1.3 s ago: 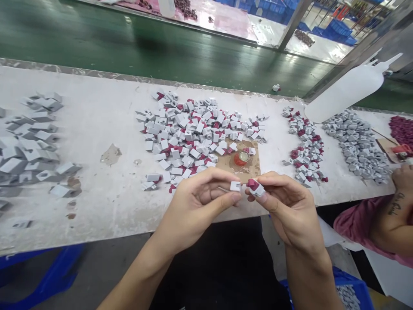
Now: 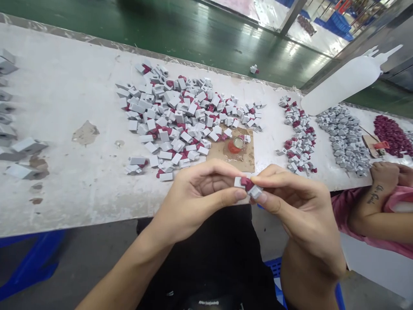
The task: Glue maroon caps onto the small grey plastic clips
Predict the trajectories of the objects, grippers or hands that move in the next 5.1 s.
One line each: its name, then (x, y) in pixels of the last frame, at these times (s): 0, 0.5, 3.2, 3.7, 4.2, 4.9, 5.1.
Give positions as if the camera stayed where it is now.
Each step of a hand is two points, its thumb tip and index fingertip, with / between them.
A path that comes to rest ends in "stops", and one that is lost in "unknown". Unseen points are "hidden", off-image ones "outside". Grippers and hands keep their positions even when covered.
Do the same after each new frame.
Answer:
small grey plastic clip: (239, 183) (229, 185) outside stops
maroon cap with grey base: (252, 188) (240, 193) outside stops
small grey plastic clip: hidden hidden hidden hidden (171, 146) (242, 125) (242, 127)
maroon cap with grey base: hidden hidden (272, 140) (249, 130) (256, 120) (259, 121) (253, 127)
left hand: (254, 196)/(248, 185) (236, 196)/(236, 183) (72, 149)/(65, 146) unknown
right hand: (251, 196)/(252, 186) (235, 198)/(235, 189) (267, 156)/(267, 152) (250, 144)/(246, 139) (255, 136)/(252, 130) (258, 128)/(257, 121) (252, 133)/(253, 124)

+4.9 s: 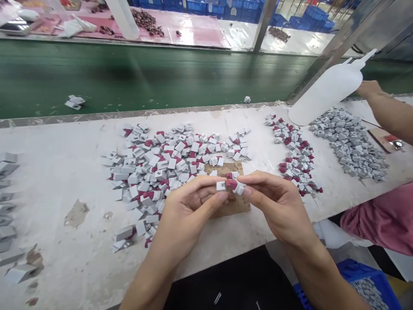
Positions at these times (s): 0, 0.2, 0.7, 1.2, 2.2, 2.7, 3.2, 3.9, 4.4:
small grey plastic clip: (221, 186) (222, 188) (221, 141) (178, 99) (85, 97) stops
maroon cap with grey base: (236, 186) (232, 189) (233, 141) (181, 98) (91, 95) stops
small grey plastic clip: hidden hidden hidden hidden hidden hidden (148, 220) (225, 183) (213, 164)
maroon cap with grey base: hidden hidden hidden hidden (245, 196) (238, 192) (231, 189) (243, 182) (223, 173)
left hand: (232, 192)/(230, 183) (233, 194)/(233, 185) (228, 143)/(227, 142) (170, 87)/(173, 101) (78, 251)/(73, 243) unknown
right hand: (238, 187)/(235, 181) (233, 192)/(231, 186) (234, 143)/(226, 134) (211, 94)/(214, 92) (253, 202)/(244, 188) (245, 195)/(238, 189) (238, 193)/(231, 189) (246, 184)/(245, 178) (225, 168)/(219, 162)

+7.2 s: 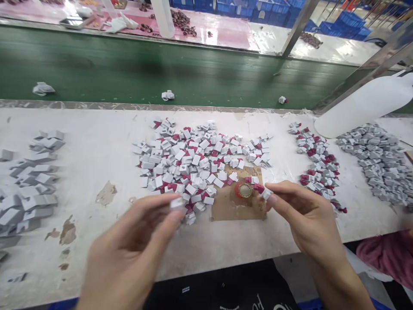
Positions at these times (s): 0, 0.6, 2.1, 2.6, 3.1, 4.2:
small grey plastic clip: (177, 204) (253, 188) (165, 90) stops
maroon cap with grey base: (263, 191) (266, 191) (170, 88) stops
small grey plastic clip: hidden hidden hidden hidden (161, 203) (263, 189)
maroon cap with grey base: hidden hidden hidden (254, 198) (251, 194) (271, 192)
left hand: (195, 207)/(189, 199) (252, 190)/(256, 185) (88, 198)/(86, 189) unknown

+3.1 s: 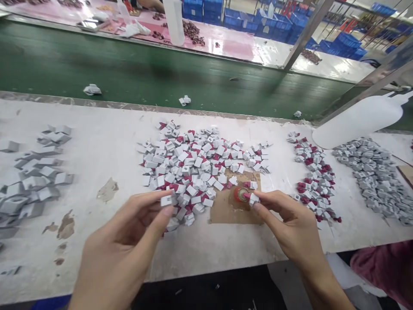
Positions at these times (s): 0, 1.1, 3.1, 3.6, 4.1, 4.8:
small grey plastic clip: (167, 201) (260, 193) (70, 86) stops
maroon cap with grey base: (251, 197) (262, 198) (77, 84) stops
maroon cap with grey base: hidden hidden (258, 201) (252, 199) (267, 194) (275, 195)
left hand: (171, 205)/(165, 195) (260, 196)/(262, 196) (70, 187)/(67, 184) unknown
right hand: (256, 203)/(251, 196) (263, 201)/(262, 194) (262, 205)/(260, 197) (256, 204)/(251, 198) (265, 196)/(263, 187) (261, 201)/(259, 193)

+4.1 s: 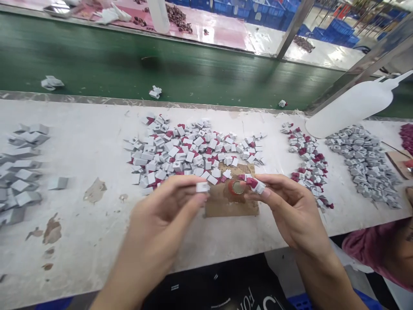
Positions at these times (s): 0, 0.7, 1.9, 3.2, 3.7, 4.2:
small grey plastic clip: hidden (252, 184) (196, 83) (163, 90) stops
maroon cap with grey base: (256, 185) (263, 186) (198, 83) (169, 89) stops
small grey plastic clip: hidden hidden hidden hidden (216, 192) (246, 186)
maroon cap with grey base: hidden hidden hidden (245, 195) (252, 192) (259, 189)

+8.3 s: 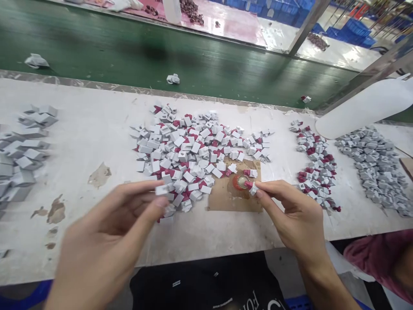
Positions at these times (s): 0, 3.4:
maroon cap with grey base: (251, 187) (177, 73)

